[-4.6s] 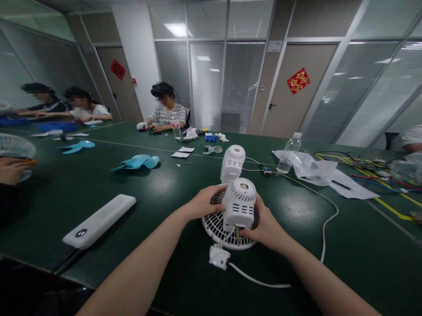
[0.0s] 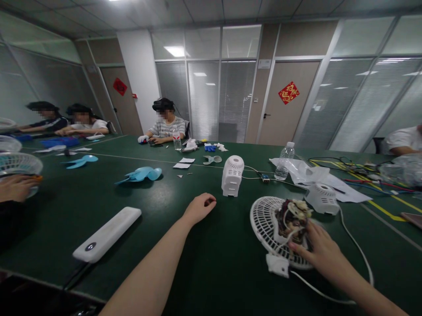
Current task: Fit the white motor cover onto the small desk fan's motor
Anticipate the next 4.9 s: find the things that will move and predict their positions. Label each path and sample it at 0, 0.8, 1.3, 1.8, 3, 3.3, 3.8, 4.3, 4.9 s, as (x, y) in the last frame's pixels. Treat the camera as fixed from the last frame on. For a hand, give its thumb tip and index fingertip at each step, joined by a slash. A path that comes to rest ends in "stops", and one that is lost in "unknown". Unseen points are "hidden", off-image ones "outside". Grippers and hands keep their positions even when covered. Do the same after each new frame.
small white desk fan with motor and grille: (285, 228) (231, 221) (231, 219) (231, 219) (231, 220) (234, 221) (232, 231) (235, 234) (235, 235)
white vented motor cover: (232, 175) (232, 175) (232, 175) (230, 172) (237, 169) (261, 177) (239, 205) stops
left hand: (216, 203)/(217, 200) (220, 203)/(223, 195) (219, 203)/(223, 196) (220, 203)/(223, 196) (219, 203)/(223, 195) (222, 203)/(225, 196) (224, 202)/(226, 193) (235, 228)/(230, 187) (232, 227)/(232, 190)
right hand: (284, 237)/(293, 218) (278, 189)/(269, 184) (250, 155)/(244, 157) (228, 169)/(243, 153) (243, 167)/(255, 153) (262, 180)/(280, 163) (241, 206)/(252, 183) (239, 209)/(251, 183) (245, 226)/(245, 186)

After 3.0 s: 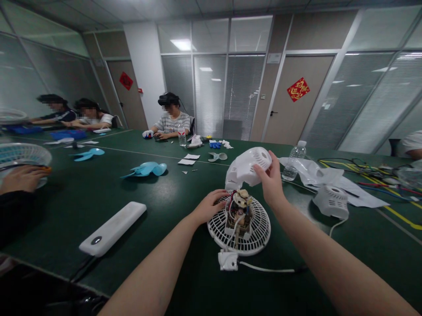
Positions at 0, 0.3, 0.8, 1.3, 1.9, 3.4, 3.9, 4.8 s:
small white desk fan with motor and grille: (239, 221) (242, 222) (241, 233) (245, 237) (245, 239) (244, 239) (243, 240) (238, 237)
white vented motor cover: (249, 168) (277, 178) (251, 207) (250, 208) (249, 209) stops
left hand: (226, 202)/(230, 195) (230, 203)/(233, 195) (232, 202)/(234, 192) (245, 231)/(239, 187) (241, 229)/(241, 190) (242, 230)/(242, 192) (236, 233)/(240, 193) (230, 215)/(238, 195)
right hand: (255, 166)/(268, 151) (278, 181)/(297, 163) (252, 208)/(265, 184) (250, 211)/(264, 184) (256, 229)/(257, 187) (253, 231)/(263, 189) (254, 234)/(261, 189) (247, 234)/(262, 191)

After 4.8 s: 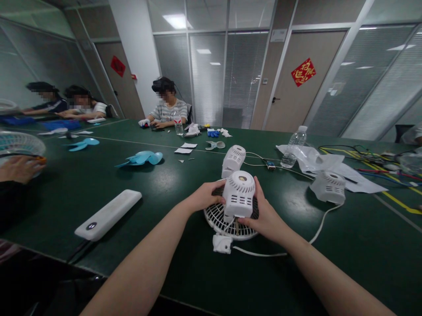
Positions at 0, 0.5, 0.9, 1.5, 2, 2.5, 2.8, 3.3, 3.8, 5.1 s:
left hand: (223, 201)/(232, 181) (225, 204)/(233, 182) (228, 214)/(233, 179) (228, 216)/(232, 181) stops
right hand: (240, 219)/(256, 176) (240, 218)/(256, 176) (243, 216)/(258, 176) (248, 215)/(256, 176) (249, 218)/(256, 177) (249, 218)/(257, 177) (250, 219)/(257, 177) (249, 217)/(256, 177) (248, 219)/(255, 178) (248, 220)/(255, 177)

